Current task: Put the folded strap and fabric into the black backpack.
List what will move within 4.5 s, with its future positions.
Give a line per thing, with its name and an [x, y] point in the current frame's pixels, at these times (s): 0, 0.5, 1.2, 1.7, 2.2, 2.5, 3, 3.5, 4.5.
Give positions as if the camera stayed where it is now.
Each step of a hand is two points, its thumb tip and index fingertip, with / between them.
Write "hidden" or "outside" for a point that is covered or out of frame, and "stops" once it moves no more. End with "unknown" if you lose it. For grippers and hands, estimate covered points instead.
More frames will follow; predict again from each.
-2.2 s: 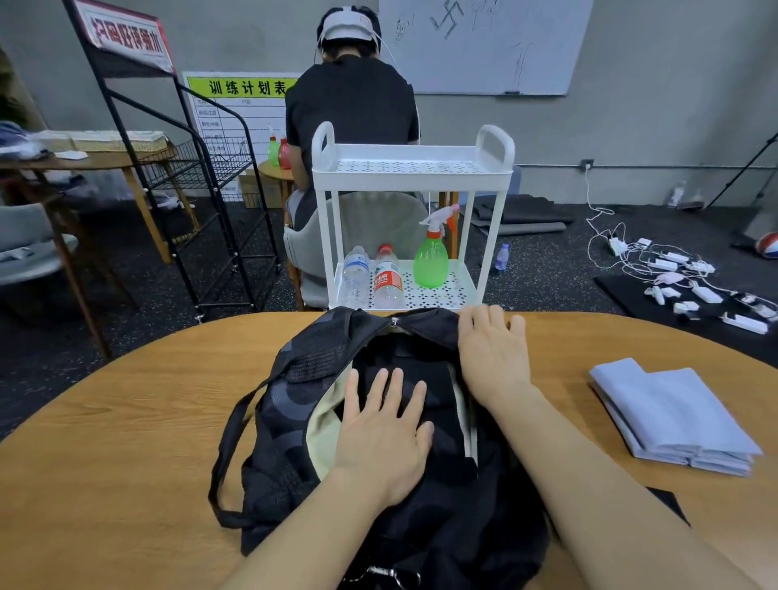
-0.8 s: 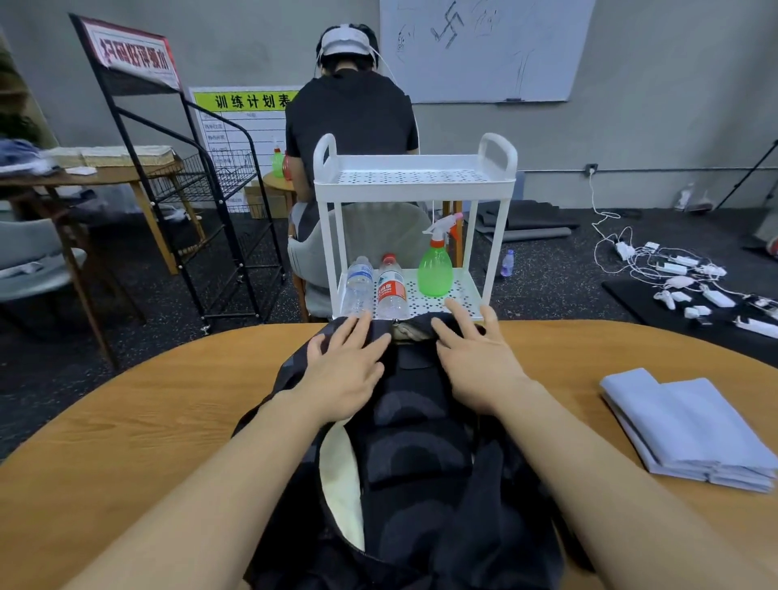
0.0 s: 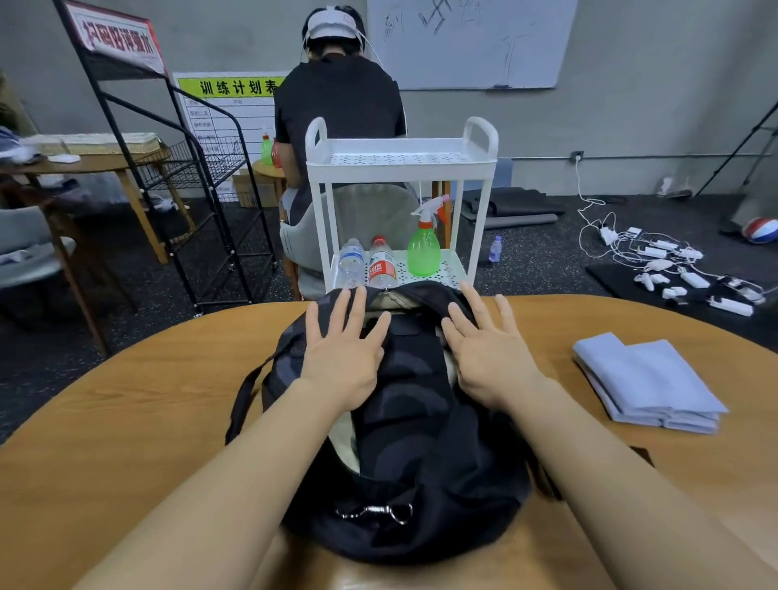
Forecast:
black backpack: [391, 426] [388, 426] [388, 426] [388, 426] [388, 426] [388, 426] [388, 426] [382, 405] [386, 416]
folded black strap: [635, 460] [635, 460] [607, 471] [621, 478] [647, 434] [460, 395] [401, 308] [395, 311] [390, 328]
left hand: [381, 341]/[387, 305] [520, 430]/[521, 378] [577, 458]/[570, 417] [590, 461]/[576, 444] [621, 416]/[612, 387] [427, 375]/[418, 357] [371, 294]/[374, 286] [371, 299]/[387, 292] [347, 317]/[343, 303]
right hand: [454, 345]/[441, 305] [573, 447]/[573, 417] [642, 467]/[650, 469] [650, 480]/[668, 483] [672, 428]/[710, 422] [500, 382]/[526, 367] [430, 306]/[443, 294] [420, 309]/[430, 298] [362, 359]/[365, 331]

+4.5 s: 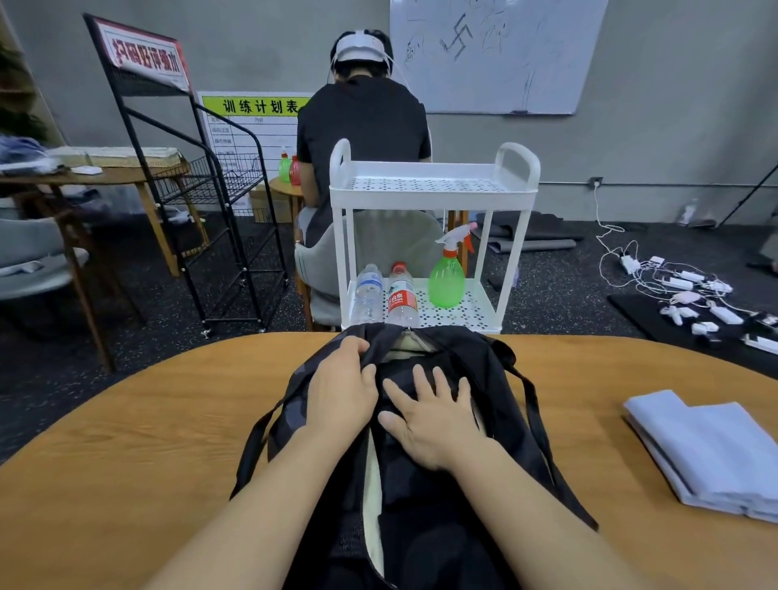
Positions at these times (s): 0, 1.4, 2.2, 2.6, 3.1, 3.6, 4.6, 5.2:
black backpack: [407, 474] [373, 449] stops
folded light blue cloth: [681, 444] [681, 444] [687, 464] [675, 472] [652, 507] [657, 546] [665, 563] [692, 572]
folded light blue cloth: [739, 448] [739, 448] [758, 445] [726, 433] [669, 456] [668, 500] stops
left hand: [368, 360]/[364, 343] [590, 443]/[573, 409] [672, 424]/[712, 399] [668, 436]/[686, 409] [653, 488]/[625, 441] [668, 556]/[618, 487] [647, 563]/[623, 532] [664, 566]/[660, 544]
right hand: [383, 410]/[387, 375] [665, 470]/[652, 461] [735, 467]/outside [725, 474]/[737, 434] [711, 505]/[673, 446] [718, 537]/[731, 492] [740, 580]/[753, 570] outside

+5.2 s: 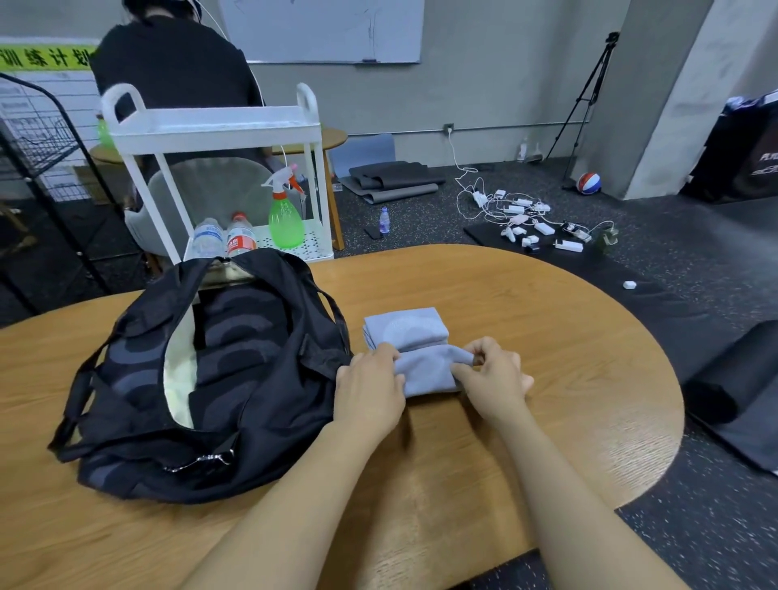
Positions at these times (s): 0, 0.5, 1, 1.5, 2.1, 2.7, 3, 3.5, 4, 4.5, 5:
black backpack: [213, 380] [213, 380] [213, 380] [213, 380] [239, 381] [217, 385] stops
folded light blue cloth: [425, 370] [349, 335] [219, 367] [243, 374] [254, 373] [248, 375] [246, 370] [239, 379] stops
folded light blue cloth: hidden [397, 376] [397, 376] [397, 376] [397, 376] [397, 376] [397, 376] [419, 375] [428, 377] [454, 406] [408, 362]
left hand: [395, 366]/[397, 355] [304, 326]/[288, 301] [169, 356]/[154, 339] [200, 367]/[197, 350] [234, 383]/[272, 362] [213, 388]/[245, 361] [221, 363]/[243, 327] [390, 382]/[394, 364] [406, 383]/[403, 377] [426, 404]/[421, 385] [372, 361]/[367, 362]
right hand: [459, 362]/[463, 356] [389, 323]/[400, 314] [285, 337]/[277, 333] [285, 338]/[295, 332] [313, 336]/[313, 347] [285, 384]/[291, 398] [297, 351]/[288, 350] [452, 355]/[454, 349] [442, 367]/[464, 362] [465, 403]/[485, 392] [413, 352]/[442, 316]

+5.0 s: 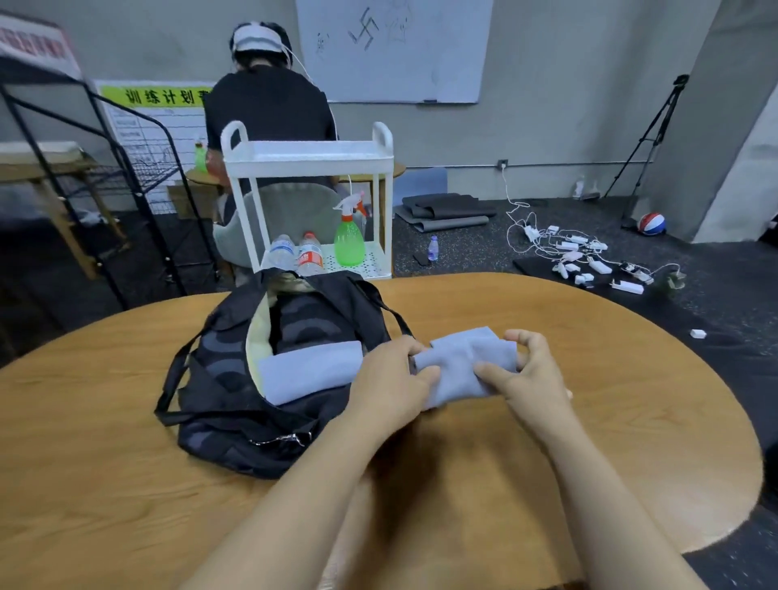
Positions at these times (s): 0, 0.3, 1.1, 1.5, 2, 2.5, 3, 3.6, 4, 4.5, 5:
folded light blue cloth: [464, 370] [330, 327] [306, 333] [310, 338] [312, 329] [304, 336] stops
folded light blue cloth: [466, 337] [466, 337] [466, 337] [466, 337] [466, 337] [468, 343] [466, 350] [487, 344] [410, 316] [305, 296] [309, 312]
left hand: [430, 367]/[426, 366] [292, 314]/[278, 295] [275, 321]/[273, 315] [305, 354]/[309, 325] [327, 328]/[330, 305] [443, 338]/[434, 334] [449, 350]/[436, 349] [466, 347]/[464, 335] [377, 307]/[363, 286] [270, 292]/[279, 288] [285, 308]/[287, 304]
right hand: [469, 362]/[498, 332] [357, 315]/[376, 294] [322, 322]/[340, 308] [325, 335]/[332, 346] [365, 317]/[355, 326] [508, 339]/[507, 337] [475, 343]/[481, 334] [503, 343]/[514, 347] [431, 311]/[453, 318] [338, 285]/[341, 291] [331, 300]/[341, 308]

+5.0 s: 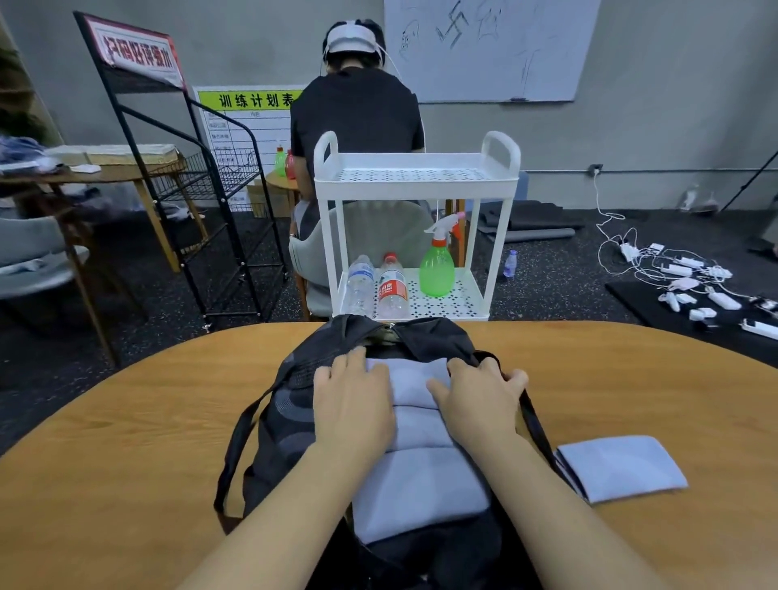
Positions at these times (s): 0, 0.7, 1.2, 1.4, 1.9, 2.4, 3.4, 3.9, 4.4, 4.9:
black backpack: [395, 465] [395, 465] [395, 465] [395, 465] [395, 465] [395, 465] [395, 465] [395, 465] [387, 444] [388, 445]
folded light blue cloth: [622, 467] [622, 467] [622, 467] [622, 467] [628, 466] [652, 463] [406, 336] [402, 345] [396, 347] [406, 348]
left hand: [383, 377]/[384, 368] [434, 413]/[425, 376] [525, 426]/[510, 391] [586, 451]/[575, 425] [588, 451]/[577, 457] [603, 454]/[604, 412] [371, 319]/[364, 285] [365, 335]/[361, 298] [347, 340]/[340, 352] [361, 323]/[360, 324]
right hand: [439, 368]/[451, 380] [441, 365]/[452, 367] [566, 420]/[565, 402] [647, 457]/[639, 439] [650, 450]/[669, 456] [663, 457]/[686, 451] [439, 326]/[457, 304] [431, 339]/[451, 315] [380, 385]/[377, 344] [372, 381]/[376, 354]

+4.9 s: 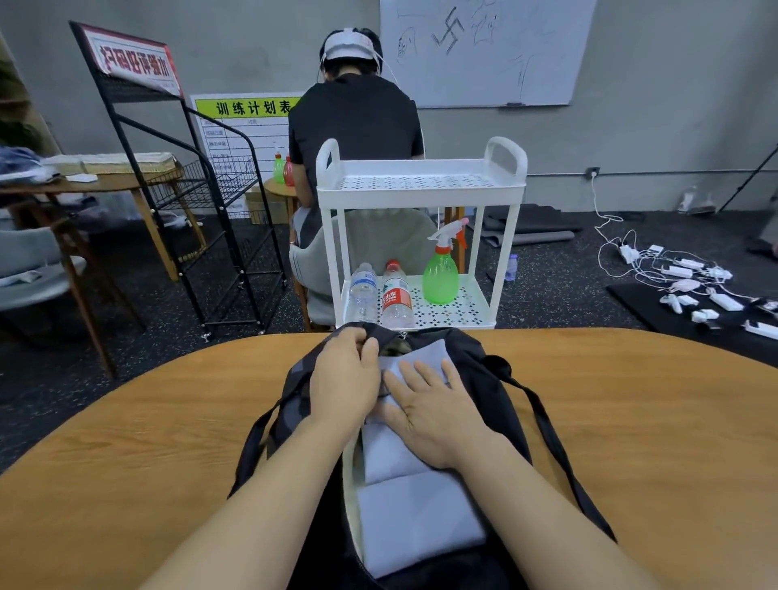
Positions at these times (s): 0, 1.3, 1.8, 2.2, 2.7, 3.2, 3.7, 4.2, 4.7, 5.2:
black backpack: [401, 468] [415, 467] [411, 487] [410, 504] [411, 497] [394, 528] [392, 532] [393, 531] [385, 496] [402, 518]
left hand: [368, 337]/[367, 338] [450, 396]/[438, 355] [482, 506]/[451, 391] [483, 507]/[448, 391] [477, 416]/[441, 364] [415, 404]/[407, 357] [340, 470]/[347, 448] [372, 430]/[369, 380] [365, 449]/[368, 395] [392, 441]/[410, 405]
right hand: [382, 398]/[384, 368] [469, 383]/[494, 353] [500, 402]/[501, 375] [493, 376]/[497, 379] [507, 381]/[503, 378] [451, 450]/[450, 424] [383, 475]/[404, 419] [394, 430]/[406, 378] [386, 401]/[395, 368] outside/[406, 580]

